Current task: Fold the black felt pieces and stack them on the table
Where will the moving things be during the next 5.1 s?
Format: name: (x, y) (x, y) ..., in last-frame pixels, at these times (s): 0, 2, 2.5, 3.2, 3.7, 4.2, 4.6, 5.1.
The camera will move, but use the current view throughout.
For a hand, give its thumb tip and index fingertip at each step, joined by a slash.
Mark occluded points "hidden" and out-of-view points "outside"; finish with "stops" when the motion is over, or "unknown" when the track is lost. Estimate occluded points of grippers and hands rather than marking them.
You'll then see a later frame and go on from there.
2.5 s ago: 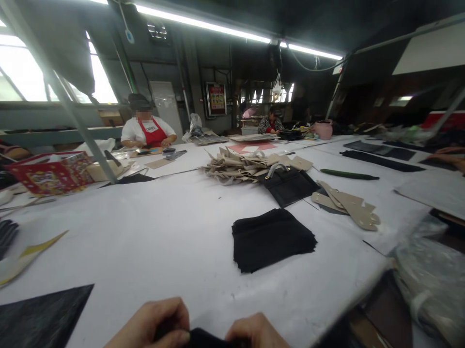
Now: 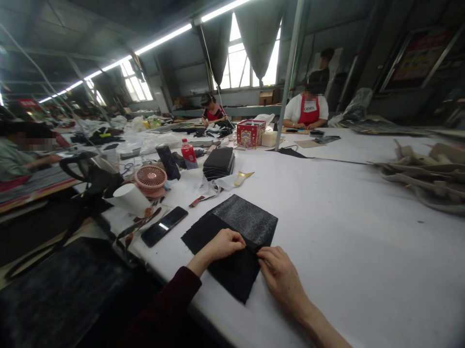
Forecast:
black felt piece: (227, 249) (208, 241) (257, 284) outside outside (342, 334) stops
right hand: (263, 261)/(255, 260) (240, 260)/(233, 257) (255, 256)/(250, 254) (334, 294)/(331, 294) (325, 289)/(312, 276) (323, 292)/(310, 274) stops

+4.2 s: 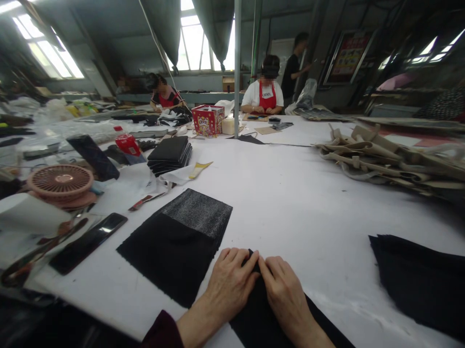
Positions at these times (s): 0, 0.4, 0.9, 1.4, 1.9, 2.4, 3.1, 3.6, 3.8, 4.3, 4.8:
black felt piece: (270, 317) (269, 316) (269, 316) (268, 314) (272, 324) (276, 323) (280, 337) (283, 334) (283, 334) (291, 341) (290, 340)
left hand: (256, 273)/(261, 254) (255, 272)/(260, 253) (256, 272)/(260, 253) (253, 269)/(252, 248) (252, 270)/(260, 256) (250, 271)/(264, 257) (255, 278)/(273, 265) (264, 287)/(286, 276) (267, 289)/(294, 283) (280, 301)/(305, 297) (289, 313)/(319, 308)
right hand: (267, 273)/(256, 258) (266, 272)/(255, 259) (265, 272)/(256, 261) (266, 272)/(257, 260) (265, 267)/(256, 261) (278, 276)/(267, 268) (297, 295)/(283, 286) (309, 307)/(297, 301) (315, 312)/(300, 304) (331, 326)/(314, 316) (341, 336)/(322, 321)

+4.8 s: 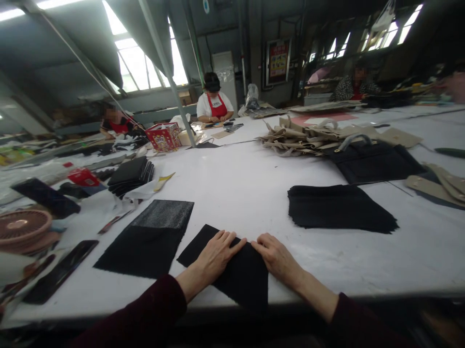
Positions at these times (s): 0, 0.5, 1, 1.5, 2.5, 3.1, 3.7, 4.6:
left hand: (231, 250)/(248, 240) (240, 254)/(253, 243) (240, 254)/(254, 243) (239, 255)/(254, 244) (240, 256)/(260, 247) (241, 257)/(259, 247) (239, 255)/(248, 241) (219, 237)/(216, 232)
right hand: (259, 249)/(250, 247) (265, 253)/(252, 248) (267, 255)/(255, 251) (266, 253)/(257, 247) (268, 254)/(261, 255) (268, 255)/(253, 245) (261, 257)/(247, 242) (258, 241)/(250, 234)

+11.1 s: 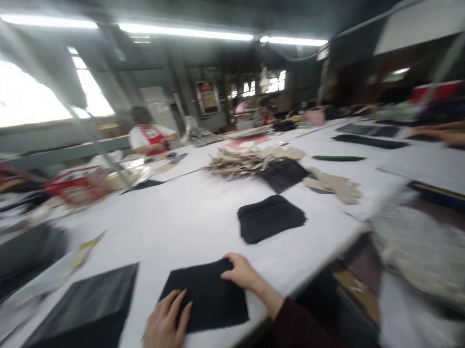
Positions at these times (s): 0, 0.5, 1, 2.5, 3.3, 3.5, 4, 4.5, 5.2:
black felt piece: (207, 295) (204, 301) (195, 307) (187, 305) (194, 310) (194, 309) (194, 306) (195, 307) (199, 304)
left hand: (186, 298)/(182, 288) (176, 302)/(176, 284) (171, 292)/(175, 287) (164, 289)/(169, 272) (165, 291)/(172, 273) (165, 293)/(173, 273) (168, 290)/(177, 269) (172, 289)/(185, 268) (182, 290)/(197, 269)
right hand: (221, 270)/(222, 263) (199, 272)/(200, 264) (180, 271)/(177, 270) (177, 279)/(169, 277) (184, 277)/(177, 277) (186, 278)/(178, 277) (189, 275)/(180, 274) (196, 274)/(188, 274) (209, 276)/(202, 276)

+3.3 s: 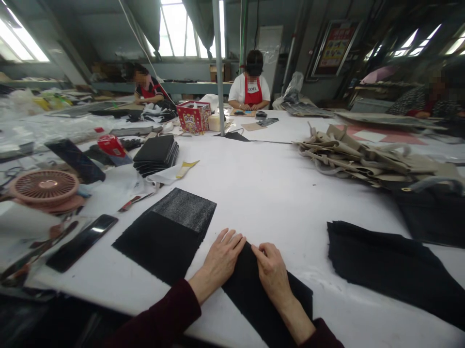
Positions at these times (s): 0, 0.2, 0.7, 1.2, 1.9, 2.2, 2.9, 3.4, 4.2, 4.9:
left hand: (238, 250)/(247, 238) (237, 252)/(248, 240) (239, 251)/(252, 238) (244, 253)/(260, 244) (253, 262)/(271, 255) (259, 267)/(278, 260) (266, 277)/(289, 271) (274, 282)/(297, 277) (273, 283)/(301, 283) (272, 283)/(301, 283)
right hand: (258, 253)/(250, 246) (261, 257)/(252, 248) (263, 255)/(254, 246) (271, 261)/(262, 253) (286, 276)/(276, 267) (292, 280)/(281, 271) (303, 289)/(292, 277) (309, 294)/(297, 282) (317, 303)/(305, 284) (321, 310)/(308, 293)

